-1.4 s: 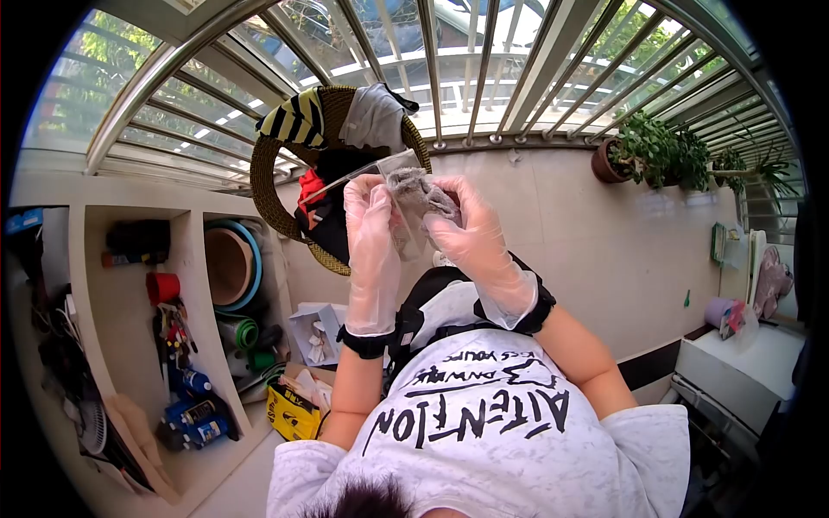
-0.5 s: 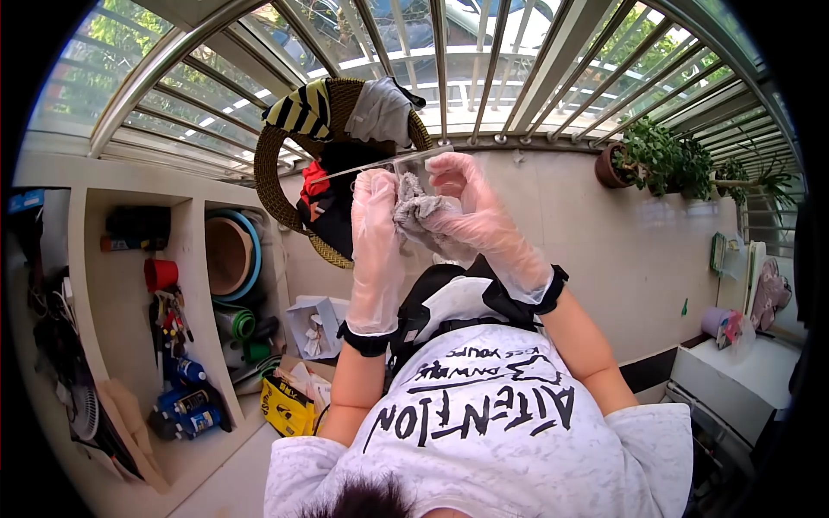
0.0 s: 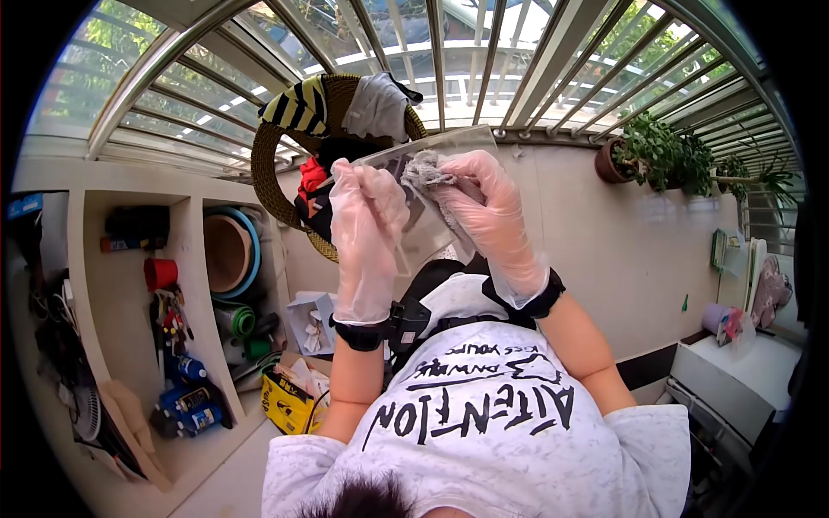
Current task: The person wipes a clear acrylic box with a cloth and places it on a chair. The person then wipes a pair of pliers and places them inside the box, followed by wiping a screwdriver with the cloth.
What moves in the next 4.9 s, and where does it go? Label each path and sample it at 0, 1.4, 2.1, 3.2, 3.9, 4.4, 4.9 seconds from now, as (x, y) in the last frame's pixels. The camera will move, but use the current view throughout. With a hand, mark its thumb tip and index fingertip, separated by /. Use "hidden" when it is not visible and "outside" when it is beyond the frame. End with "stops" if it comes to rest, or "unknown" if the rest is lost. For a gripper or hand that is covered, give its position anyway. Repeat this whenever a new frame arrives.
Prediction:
clear acrylic box: (421, 192) (404, 171) (397, 167) (398, 171) (393, 177) (400, 176) (409, 179)
gray cloth: (434, 181) (390, 241) (393, 228) (447, 165) (442, 132) (429, 123) (451, 127)
left hand: (340, 157)/(367, 186) (309, 143)/(339, 176) (293, 147)/(325, 173) (303, 148)/(339, 179) (352, 153)/(375, 142) (310, 163)/(361, 179) (318, 175)/(364, 207)
right hand: (435, 189)/(444, 164) (405, 242)/(381, 225) (415, 231)/(394, 222) (446, 188)/(431, 170) (430, 141)/(429, 125) (428, 129)/(427, 109) (454, 139)/(450, 113)

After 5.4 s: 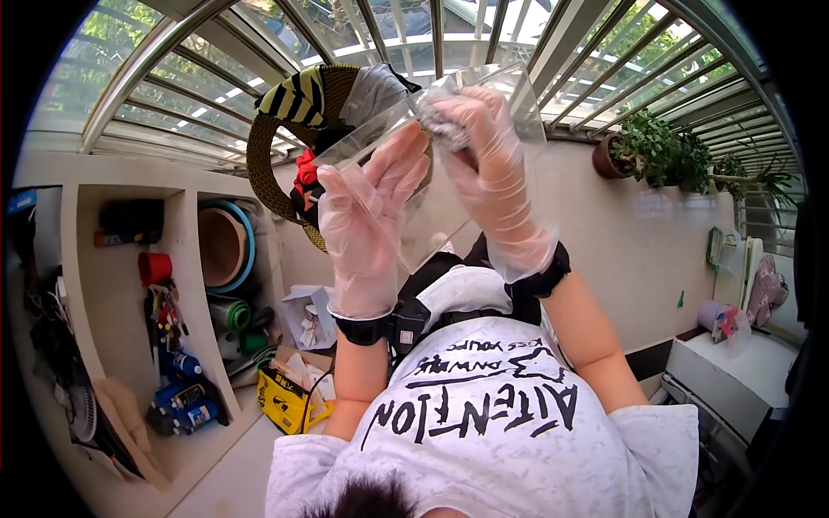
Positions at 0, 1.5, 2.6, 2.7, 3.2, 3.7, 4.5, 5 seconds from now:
clear acrylic box: (427, 155) (389, 154) (406, 154) (399, 156) (392, 162) (413, 166) (460, 178) (385, 165)
gray cloth: (443, 122) (488, 113) (366, 265) (422, 172) (439, 192) (452, 168) (392, 215) (458, 230)
left hand: (313, 162)/(369, 201) (245, 181)/(295, 216) (272, 168)/(323, 155) (263, 174)/(316, 179) (257, 171)/(306, 187) (288, 152)/(332, 161) (352, 128)/(384, 150) (264, 154)/(300, 175)
right hand: (444, 137)/(439, 105) (482, 119)/(480, 92) (388, 265)/(356, 259) (430, 177)/(417, 160) (453, 190)/(430, 178) (458, 168)/(436, 149) (418, 213)/(387, 194) (508, 266)/(515, 248)

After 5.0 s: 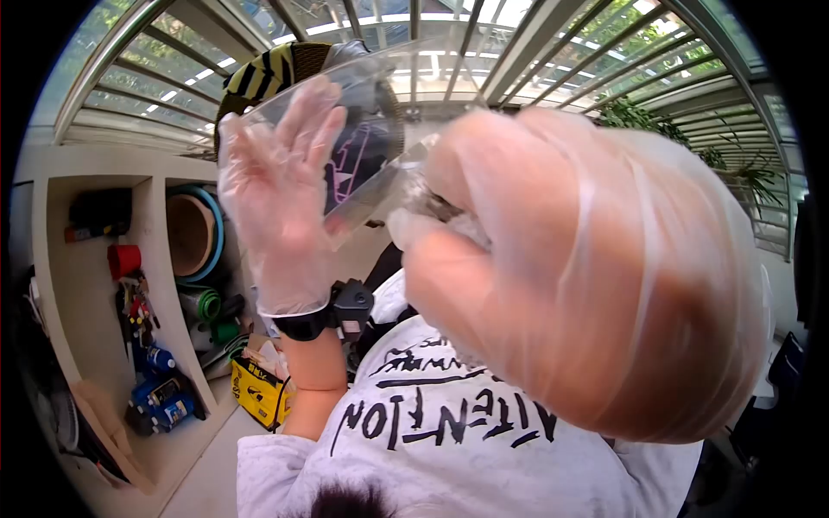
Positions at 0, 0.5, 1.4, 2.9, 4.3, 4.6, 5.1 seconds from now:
clear acrylic box: (352, 136) (340, 109) (334, 123) (558, 128) (545, 107) (568, 125) (583, 130)
gray cloth: (434, 201) (553, 180) (778, 172) (598, 74) (523, 189) (586, 107) (591, 131)
left hand: (222, 128)/(258, 148) (188, 150)/(217, 148) (191, 149)/(224, 182) (419, 135)/(515, 130) (419, 102)/(507, 101) (424, 104)/(518, 143) (459, 83)/(536, 135)
right hand: (492, 244)/(504, 223) (540, 242)/(546, 230) (555, 332)/(562, 288) (579, 87)/(590, 59) (523, 187)/(545, 137) (570, 123)/(582, 93) (583, 132)/(597, 107)

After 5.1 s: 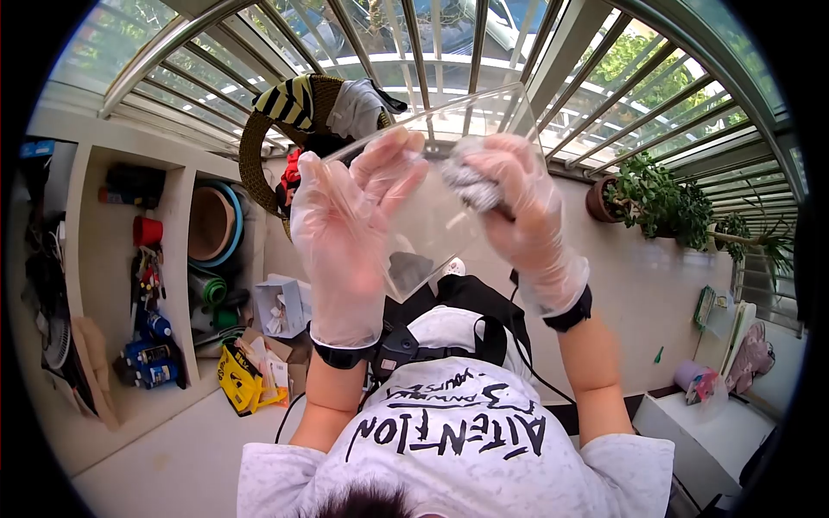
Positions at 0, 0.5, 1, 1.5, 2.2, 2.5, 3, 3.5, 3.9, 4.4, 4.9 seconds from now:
clear acrylic box: (431, 181) (443, 181) (422, 184) (391, 193) (442, 190) (447, 186) (442, 181) (409, 167) (428, 156) (432, 187) (406, 190)
gray cloth: (473, 181) (413, 267) (436, 258) (487, 180) (418, 293) (423, 285) (418, 284) (447, 250) (398, 268) (534, 125) (502, 128)
left hand: (302, 153)/(348, 192) (300, 155)/(352, 197) (282, 170)/(324, 216) (256, 174)/(298, 228) (307, 150)/(345, 193) (304, 146)/(331, 171) (304, 149)/(343, 178) (250, 180)/(281, 233) (270, 171)/(303, 220) (280, 194)/(347, 245) (278, 208)/(344, 254)
right hand: (472, 183)/(473, 155) (426, 255)/(411, 235) (436, 252)/(431, 228) (482, 185)/(477, 156) (402, 313)/(397, 298) (410, 300)/(391, 283) (403, 320)/(404, 302) (439, 243)/(438, 211) (402, 267)/(394, 241) (529, 136)/(536, 104) (487, 128)/(497, 106)

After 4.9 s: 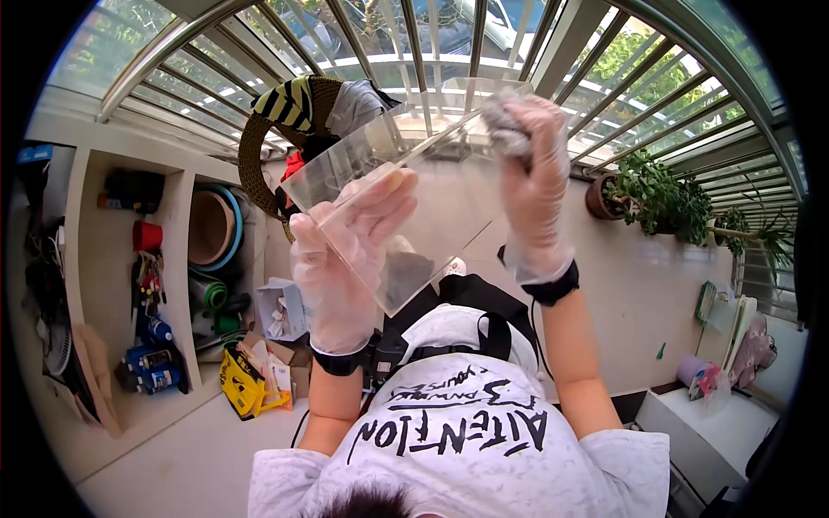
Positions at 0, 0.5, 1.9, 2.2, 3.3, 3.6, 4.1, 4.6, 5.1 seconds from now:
clear acrylic box: (414, 188) (427, 190) (378, 176) (406, 178) (402, 215) (391, 216) (387, 216) (386, 191) (408, 219)
gray cloth: (508, 126) (398, 195) (548, 203) (530, 196) (459, 164) (404, 159) (463, 134) (450, 189) (548, 166)
left hand: (285, 207)/(352, 253) (298, 200)/(349, 231) (330, 258)/(365, 203) (405, 280)/(391, 250) (411, 291)/(363, 278) (420, 283)/(369, 284) (395, 303)/(348, 305) (398, 288)/(359, 284) (376, 332)/(324, 307)
right hand: (493, 126)/(503, 103) (399, 203)/(405, 166) (552, 177)/(555, 134) (516, 189)/(522, 155) (455, 181)/(447, 150) (412, 166)/(400, 143) (463, 142)/(458, 119) (455, 192)/(444, 163) (555, 137)/(547, 122)

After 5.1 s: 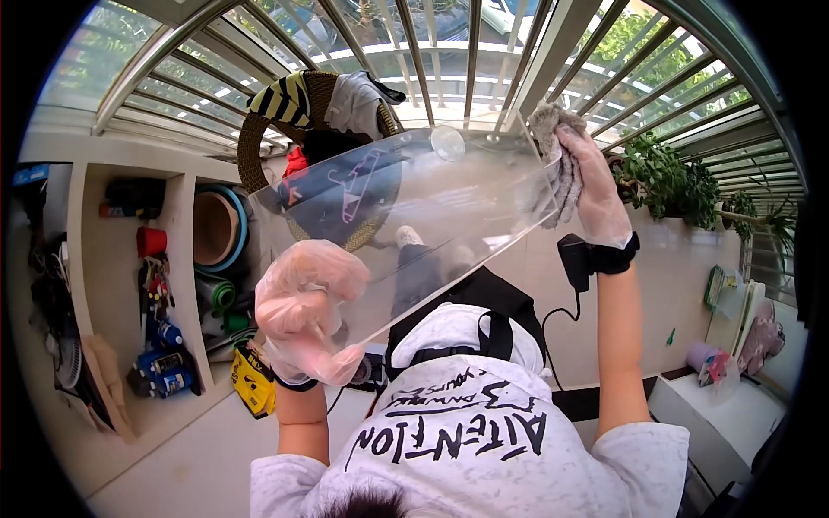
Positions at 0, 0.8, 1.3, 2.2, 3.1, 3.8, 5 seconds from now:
clear acrylic box: (408, 220) (415, 211) (476, 121) (520, 202) (477, 198) (515, 176) (474, 186)
gray cloth: (554, 155) (525, 227) (556, 209) (640, 219) (615, 196) (500, 121) (511, 130)
left hand: (377, 346)/(323, 320) (340, 287)/(321, 237) (289, 198)/(298, 181) (432, 141)/(411, 96) (385, 157)/(383, 151) (430, 227)/(392, 158) (329, 161)/(355, 128)
right hand: (560, 125)/(552, 109) (514, 255)/(503, 232) (559, 209)/(535, 186) (598, 258)/(585, 245) (618, 208)/(609, 148) (543, 74)/(499, 58) (491, 112)/(488, 86)

